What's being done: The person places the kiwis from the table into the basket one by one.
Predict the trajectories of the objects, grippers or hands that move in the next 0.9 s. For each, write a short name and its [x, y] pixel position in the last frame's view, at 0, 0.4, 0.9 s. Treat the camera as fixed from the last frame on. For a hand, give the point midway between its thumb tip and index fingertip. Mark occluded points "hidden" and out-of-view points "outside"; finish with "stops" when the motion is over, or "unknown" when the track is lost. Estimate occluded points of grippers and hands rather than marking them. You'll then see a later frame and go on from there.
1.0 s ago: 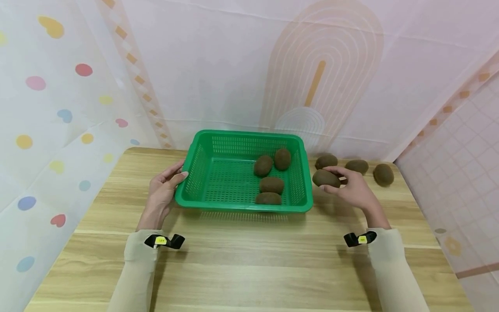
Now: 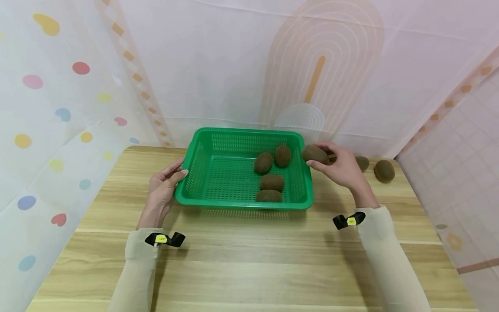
brown kiwi: [315, 155] [303, 148] [293, 151]
right hand: [298, 153] [288, 148] [277, 149]

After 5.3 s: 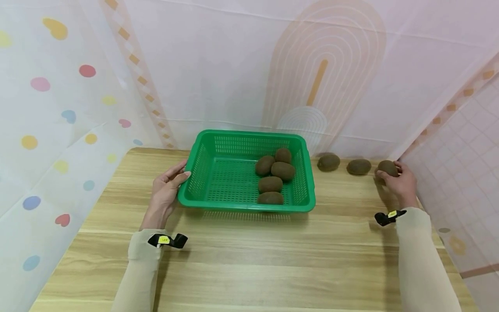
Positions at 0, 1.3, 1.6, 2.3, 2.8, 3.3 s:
brown kiwi: [387, 170] [370, 161] [364, 159] [345, 157] [330, 156] [314, 160]
right hand: [374, 165] [356, 156] [350, 155] [329, 153] [315, 153] [297, 158]

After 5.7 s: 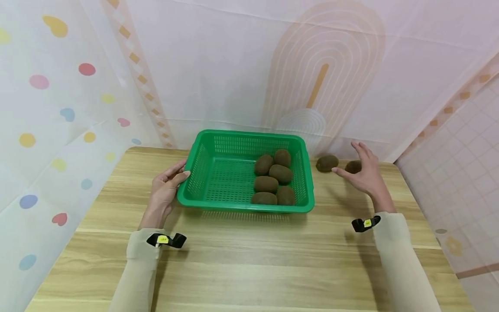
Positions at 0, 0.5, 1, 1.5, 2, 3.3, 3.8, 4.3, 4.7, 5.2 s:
brown kiwi: [356, 166] [356, 166] [356, 166] [357, 168] [356, 168] [347, 160] [336, 158] [323, 156] [311, 156] [293, 160]
right hand: [331, 155] [337, 156] [341, 158] [342, 163] [341, 164] [332, 156] [320, 154] [307, 153] [295, 155] [278, 159]

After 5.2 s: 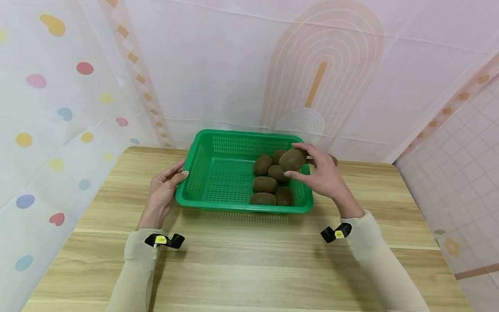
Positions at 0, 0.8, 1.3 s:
brown kiwi: [292, 160] [265, 168] [254, 172]
right hand: [277, 159] [249, 168] [238, 173]

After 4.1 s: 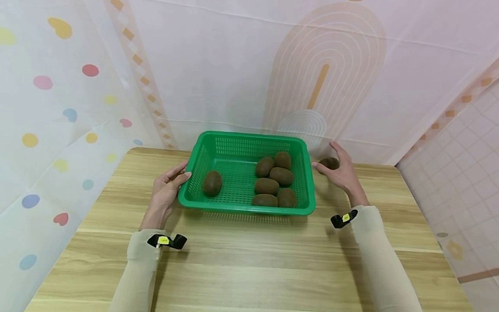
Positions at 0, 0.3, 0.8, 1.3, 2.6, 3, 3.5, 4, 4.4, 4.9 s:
brown kiwi: [328, 164] [328, 164] [329, 163] [329, 163] [327, 162] [326, 160] [322, 159] [315, 157] [309, 157] [297, 158]
right hand: [311, 151] [314, 152] [315, 158] [315, 160] [313, 159] [311, 157] [307, 155] [299, 154] [293, 154] [281, 155]

